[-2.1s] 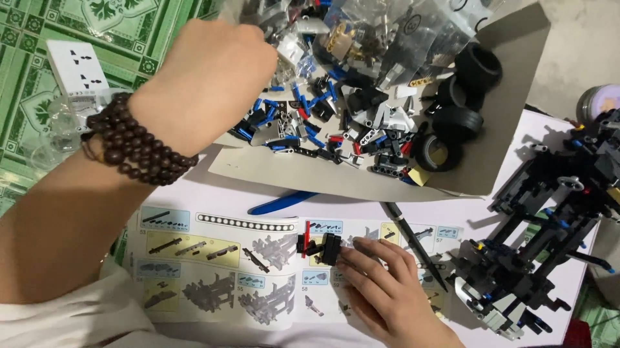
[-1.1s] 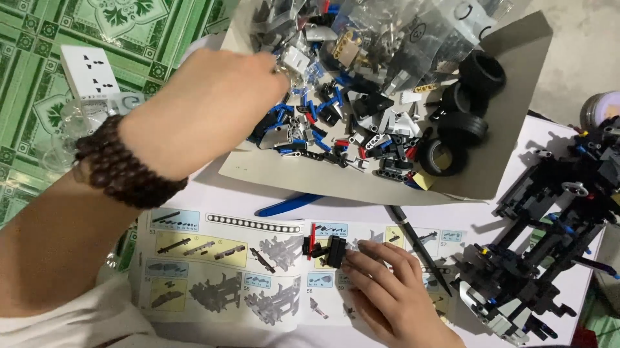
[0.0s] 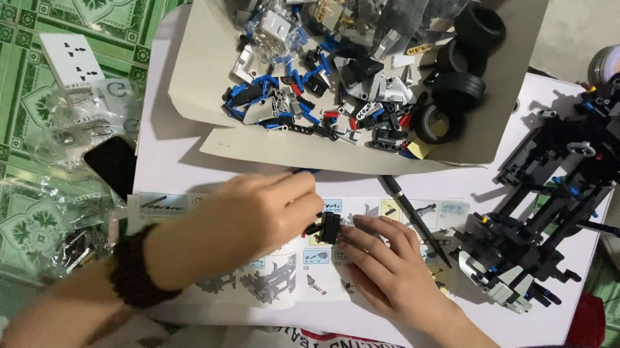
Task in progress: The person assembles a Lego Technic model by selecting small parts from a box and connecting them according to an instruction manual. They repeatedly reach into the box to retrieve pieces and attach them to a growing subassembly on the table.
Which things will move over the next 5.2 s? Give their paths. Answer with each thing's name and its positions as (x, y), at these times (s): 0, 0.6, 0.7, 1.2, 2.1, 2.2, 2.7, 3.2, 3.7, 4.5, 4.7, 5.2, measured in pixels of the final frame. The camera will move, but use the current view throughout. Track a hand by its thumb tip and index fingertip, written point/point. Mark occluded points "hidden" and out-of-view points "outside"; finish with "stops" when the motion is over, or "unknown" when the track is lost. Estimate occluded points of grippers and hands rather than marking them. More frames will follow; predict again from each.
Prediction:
left hand: (291, 205)/(287, 223) (309, 218)/(310, 219) (300, 217)/(303, 223) (229, 112)/(224, 95) (303, 206)/(316, 223) (301, 209)/(314, 218) (290, 208)/(313, 210) (308, 149)/(330, 141) (343, 117)/(345, 112) (291, 113)/(305, 109) (290, 108)/(300, 105) (297, 125)/(313, 114)
right hand: (348, 267)/(341, 246) (348, 267)/(339, 245) (349, 267)/(339, 245) (349, 271)/(340, 246) (351, 269)/(344, 245) (349, 268)/(344, 246) (348, 268)/(342, 245) (351, 272)/(344, 246) (354, 271)/(346, 245) (361, 268)/(347, 245) stops

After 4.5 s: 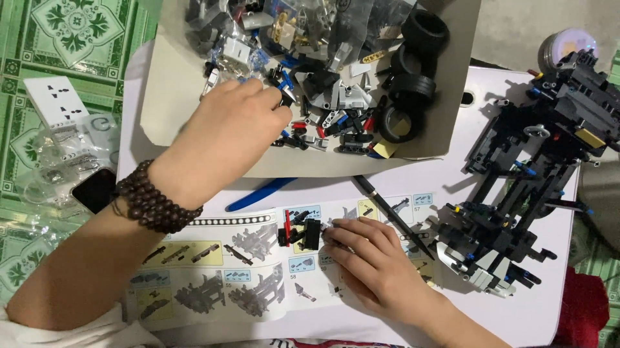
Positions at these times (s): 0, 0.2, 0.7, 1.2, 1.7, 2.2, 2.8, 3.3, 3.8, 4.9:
small clear bag of silver pieces: (236, 52) (236, 52) (236, 52) (236, 52) (236, 52) (236, 52) (247, 41) (245, 45) stops
left hand: (259, 130)/(272, 124) (257, 126)/(267, 122) (264, 141)/(278, 129) (286, 225)/(269, 247) (276, 235)/(279, 235) (204, 158)/(227, 125) (195, 75)/(233, 46) (204, 92)/(225, 93) (205, 99)/(210, 92) (206, 109)/(212, 105)

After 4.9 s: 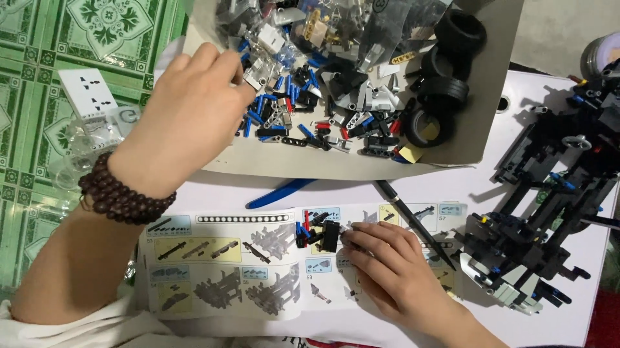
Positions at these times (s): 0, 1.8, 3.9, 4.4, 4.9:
right hand: (359, 274)/(343, 250) (365, 282)/(347, 262) (369, 287)/(348, 261) (364, 276)/(347, 256) (356, 267)/(349, 247)

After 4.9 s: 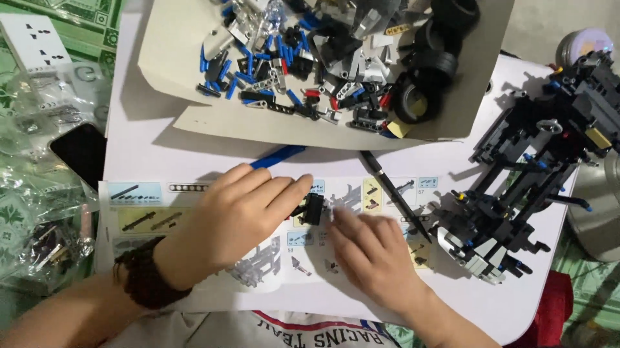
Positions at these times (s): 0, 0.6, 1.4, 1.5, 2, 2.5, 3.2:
small clear bag of silver pieces: (250, 21) (251, 2) outside hidden hidden hidden (224, 25)
left hand: (287, 194)/(307, 180) (287, 192)/(298, 191) (234, 16)/(241, 19) (226, 22)/(226, 24) (214, 29)/(235, 28) (267, 105)/(294, 81) (286, 105)/(347, 62)
right hand: (334, 244)/(328, 223) (339, 233)/(326, 214) (339, 236)/(329, 215) (339, 236)/(330, 215) (340, 238)/(329, 215) (340, 236)/(329, 215) (344, 233)/(331, 213)

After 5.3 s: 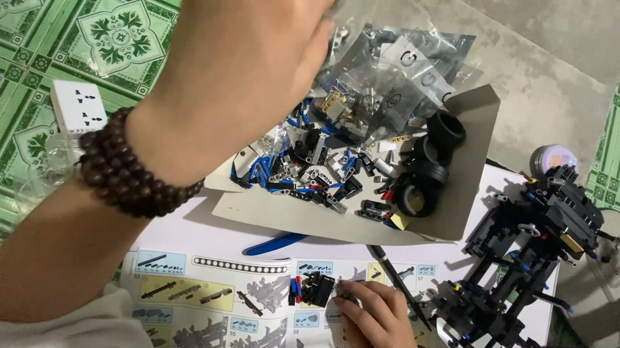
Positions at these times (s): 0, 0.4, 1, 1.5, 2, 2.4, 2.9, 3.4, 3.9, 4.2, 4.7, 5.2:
clear bag of black and grey panels: hidden (325, 18) (279, 60) stops
clear bag of tan and grey parts: (363, 97) (363, 97) (381, 96) (394, 73) (417, 58) (390, 99) (384, 106) stops
small clear bag of silver pieces: (274, 137) (274, 137) (274, 137) (274, 137) (274, 137) (274, 137) hidden hidden hidden hidden (287, 136) (278, 124)

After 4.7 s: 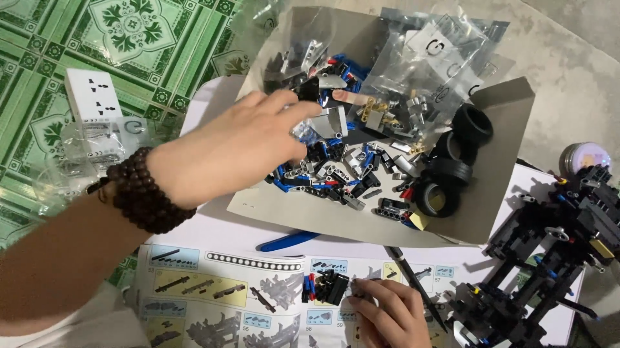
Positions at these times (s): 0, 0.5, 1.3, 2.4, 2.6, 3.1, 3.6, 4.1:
clear bag of black and grey panels: (300, 50) (300, 50) (298, 47) (391, 186) stops
small clear bag of silver pieces: (304, 130) (295, 118) (284, 168) stops
left hand: (277, 175)/(282, 174) (255, 159)/(276, 153) (309, 72)/outside (268, 143)/(282, 131) (278, 125)/(330, 89) (265, 145)/(284, 124) (272, 107)/(279, 116) (339, 295)/(327, 293)
right hand: (358, 309)/(350, 298) (356, 310)/(349, 298) (355, 311)/(350, 300) (356, 309)/(348, 300) (354, 309)/(347, 301) (353, 310)/(348, 301) (365, 329)/(352, 310) (345, 337)/(342, 309)

